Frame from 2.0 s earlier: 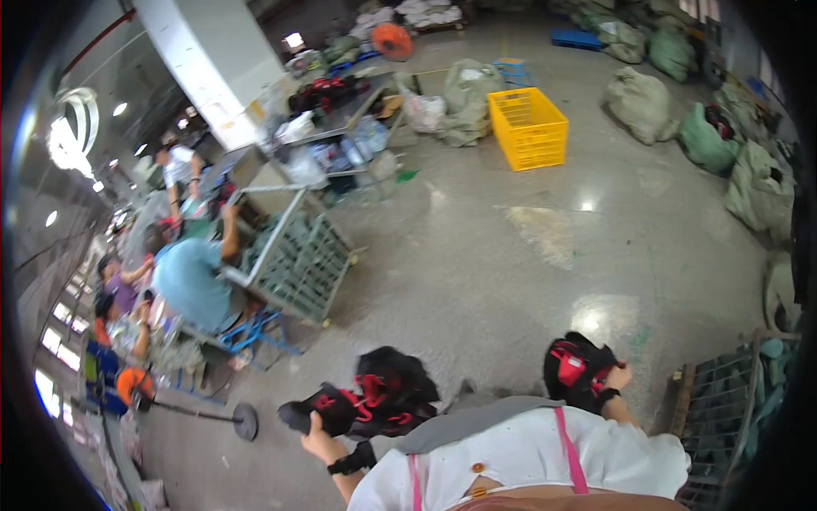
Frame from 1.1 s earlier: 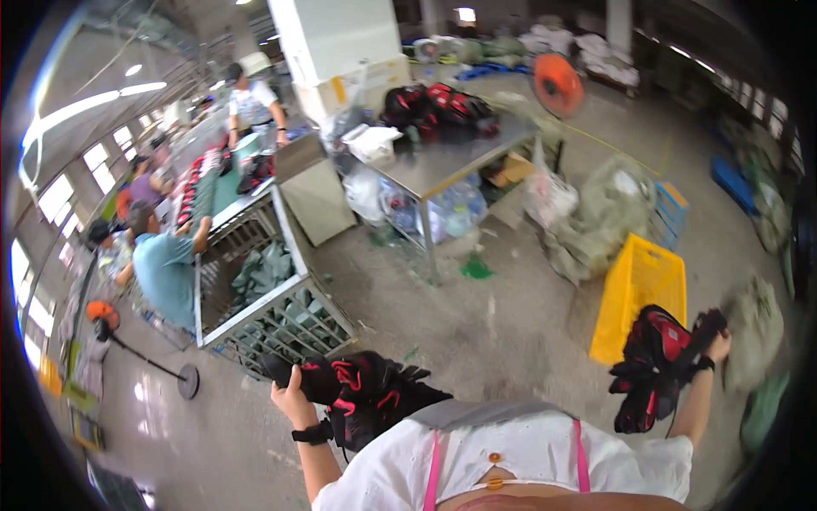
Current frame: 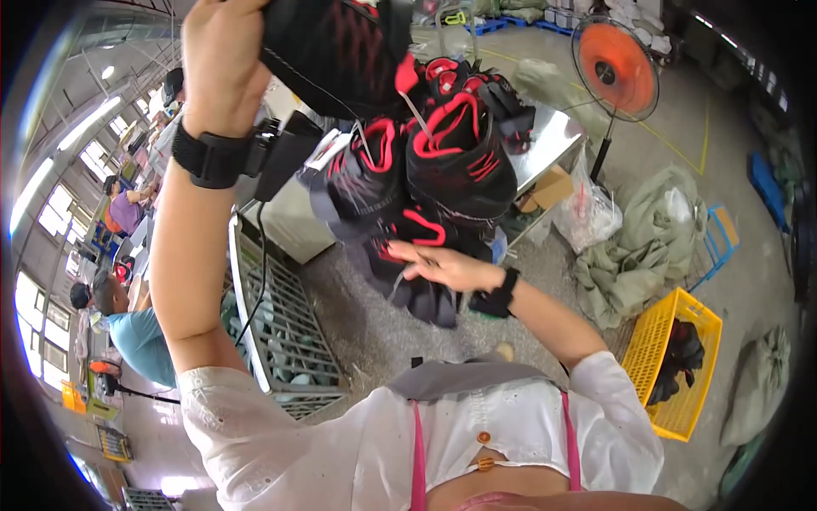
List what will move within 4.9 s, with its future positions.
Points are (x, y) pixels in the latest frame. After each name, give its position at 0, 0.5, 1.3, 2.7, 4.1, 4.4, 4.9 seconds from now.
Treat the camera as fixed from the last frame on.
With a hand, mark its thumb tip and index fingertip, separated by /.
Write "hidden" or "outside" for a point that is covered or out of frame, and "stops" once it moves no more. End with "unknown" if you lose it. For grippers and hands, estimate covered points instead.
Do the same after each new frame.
stack of black and red shoe uppers: (377, 134) (415, 187) (402, 195) (423, 186) (393, 194) (394, 189) (391, 198)
stack of black and red shoe uppers: (428, 262) (487, 191) (472, 198) (477, 163) (478, 176) (475, 186) (483, 177)
left hand: outside (350, 191)/(346, 189) (386, 209)/(377, 211) (408, 211)/(385, 189) (382, 233)/(373, 205) (373, 235)/(369, 210) (371, 250)/(370, 220)
right hand: (416, 269)/(394, 246) (494, 244)/(481, 231) (540, 209)/(537, 212) (475, 237)/(471, 228) (469, 224)/(475, 211) (496, 222)/(507, 213) (510, 204)/(512, 196)

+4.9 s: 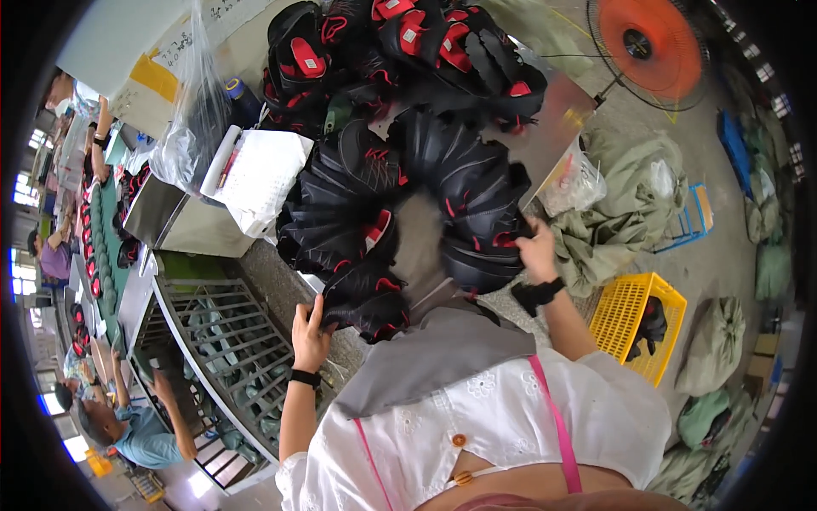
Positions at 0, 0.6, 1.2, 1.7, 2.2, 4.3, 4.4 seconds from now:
stack of black and red shoe uppers: (340, 227) (352, 234) (332, 226) (344, 234) (360, 242) (337, 226) (337, 226)
stack of black and red shoe uppers: (475, 198) (468, 181) (452, 165) (449, 158) (449, 175) (427, 160) (427, 160)
small black thread snips: hidden hidden (461, 87) (409, 75) (402, 68) hidden hidden
left hand: (336, 326)/(324, 296) (340, 190)/(330, 162) (317, 227)/(309, 219) (347, 169)/(337, 156) (353, 169)/(349, 168) (339, 147)/(339, 149) (339, 146)/(338, 149)
right hand: (512, 240)/(513, 223) (392, 121)/(365, 115) (463, 88)/(460, 77) (416, 78)/(408, 77) (406, 73)/(401, 70) (364, 144)/(367, 136) (363, 145)/(366, 136)

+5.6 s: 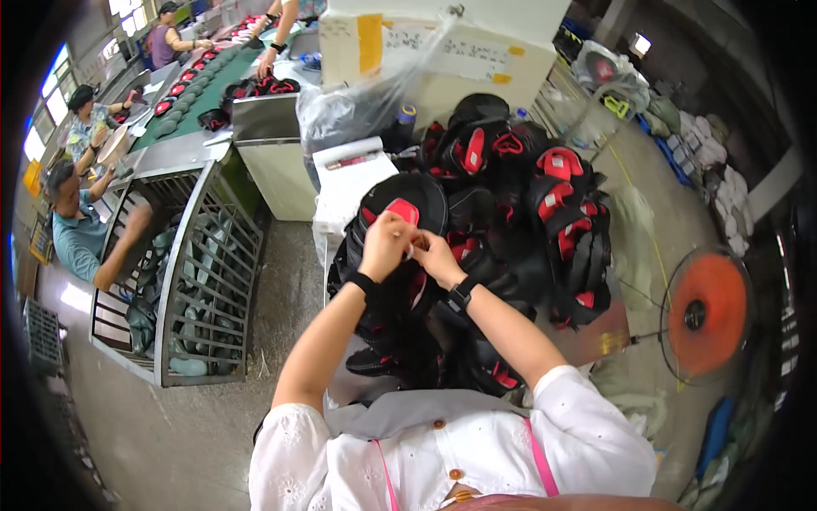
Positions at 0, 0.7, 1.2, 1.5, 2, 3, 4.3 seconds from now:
stack of black and red shoe uppers: (393, 287) (377, 255) (392, 298) (391, 313) (350, 326) (185, 344) (120, 454)
white tie string: (410, 248) (396, 295) (302, 258) (301, 246) (218, 227) (204, 282) (114, 446)
small black thread snips: (420, 243) (422, 296) (501, 349) (482, 362) (448, 382) (223, 292) hidden
left hand: (409, 228)/(408, 232) (400, 267)/(393, 266) (397, 253)/(400, 253) (401, 273)/(405, 268) (299, 236)/(312, 250) (178, 390)/(187, 400) (90, 444)/(93, 442)
right hand: (407, 243)/(407, 245) (406, 293)/(408, 300) (483, 350)/(471, 339) (438, 392)/(439, 366) (440, 363)/(439, 377) (213, 285)/(212, 296) (109, 438)/(114, 439)

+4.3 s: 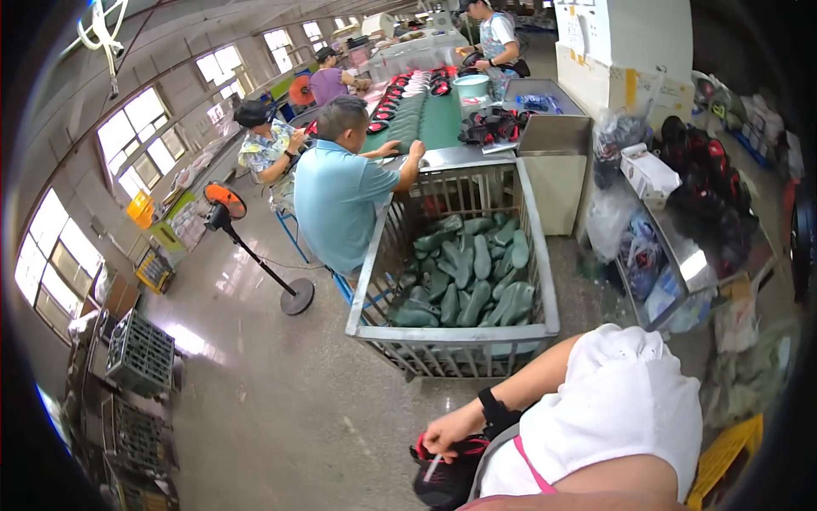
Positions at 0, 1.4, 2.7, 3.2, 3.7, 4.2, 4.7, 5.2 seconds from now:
stack of black and red shoe uppers: (449, 475) (222, 326) (226, 174) (258, 140) (301, 113) (344, 134) (326, 123) (321, 130)
white tie string: (433, 468) (225, 303) (223, 180) (249, 143) (282, 113) (318, 126) (309, 111) (284, 108)
small black thread snips: hidden hidden (223, 176) (245, 143) (278, 118) hidden hidden hidden
left hand: (335, 485)/(339, 480) (188, 322)/(193, 326) (214, 182)/(212, 178) (237, 147)/(241, 144) (284, 110)/(283, 112) (331, 120)/(331, 121) (306, 111)/(306, 112) (288, 97)/(290, 98)
right hand: (430, 455)/(445, 452) (220, 293)/(222, 297) (224, 171)/(223, 177) (247, 139)/(246, 143) (280, 113)/(278, 117) (313, 125)/(312, 130) (305, 117)/(309, 116) (277, 123)/(277, 124)

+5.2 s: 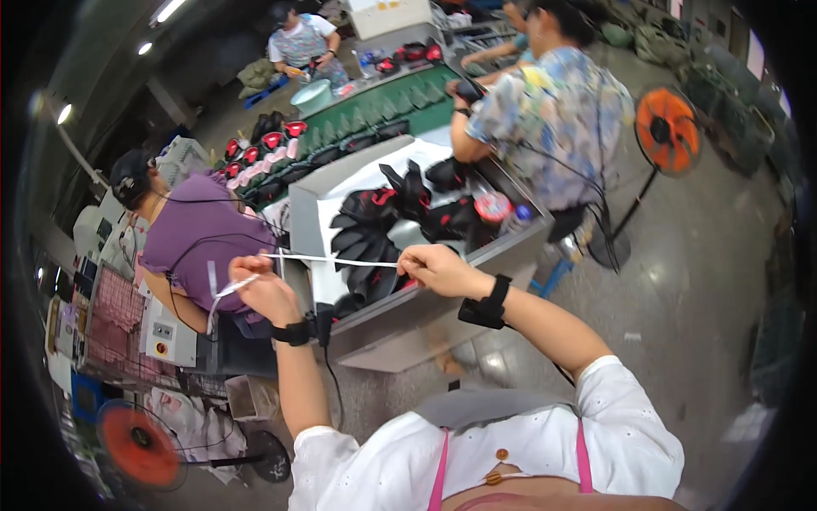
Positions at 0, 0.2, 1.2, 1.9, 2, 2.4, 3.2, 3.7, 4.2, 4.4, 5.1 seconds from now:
white tie string: (313, 259) (471, 266) (732, 275) (720, 202) (722, 190) (695, 128) (629, 56) (592, 40) (544, 23) (529, 18) hidden
small black thread snips: hidden (598, 278) (749, 289) (724, 174) (720, 164) (705, 132) (632, 56) (592, 39) (543, 24) (530, 22) (488, 18)
left hand: (237, 265)/(248, 255) (371, 249)/(372, 241) (725, 276)/(726, 263) (716, 185)/(718, 189) (717, 175)/(718, 179) (691, 126)/(691, 130) (630, 59)/(626, 54) (593, 40)/(591, 39) (546, 22)/(546, 22) (532, 14)/(532, 15) (464, 16)/(459, 20)
right hand: (410, 267)/(410, 272) (586, 274)/(581, 281) (744, 285)/(745, 288) (728, 214)/(727, 214) (726, 193)/(723, 191) (702, 131)/(698, 131) (630, 57)/(630, 58) (592, 39)/(592, 41) (544, 25)/(544, 25) (530, 22)/(529, 22) (487, 17)/(485, 21)

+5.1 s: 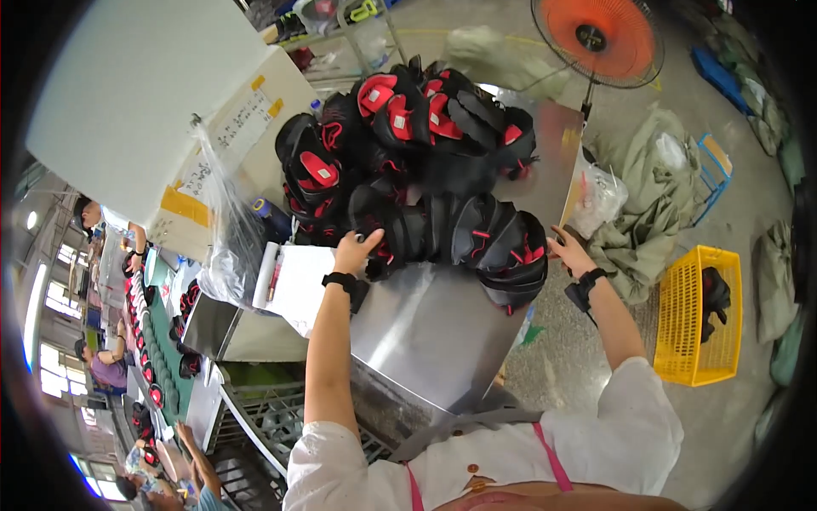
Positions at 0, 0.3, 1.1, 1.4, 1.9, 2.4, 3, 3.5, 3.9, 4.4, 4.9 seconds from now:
stack of black and red shoe uppers: (453, 234) (458, 233) (298, 324) (210, 387) (156, 377) (146, 313) (187, 280) (190, 275) (190, 275) (190, 275) hidden
white tie string: hidden hidden hidden hidden hidden hidden hidden hidden (205, 305) (188, 239) (198, 269)
small black thread snips: (559, 238) hidden hidden hidden hidden hidden hidden (176, 288) (227, 303) (346, 353) (451, 430)
left hand: (378, 232)/(356, 236) (431, 256)/(403, 265) (302, 353)/(293, 343) (243, 397)/(234, 391) (189, 376)/(184, 371) (171, 339)/(170, 339) (180, 288)/(175, 289) (140, 289)/(147, 284) (185, 295)/(194, 300) (187, 260)/(188, 256) (242, 280)/(220, 257)
right hand: (547, 240)/(551, 230) (521, 231)/(517, 215) (391, 404)/(402, 362) (261, 416)/(221, 373) (173, 385)/(151, 384) (160, 323)/(142, 297) (208, 283)/(206, 264) (170, 296)/(169, 279) (218, 307)/(220, 308) (346, 331)/(346, 338) (445, 416)/(443, 414)

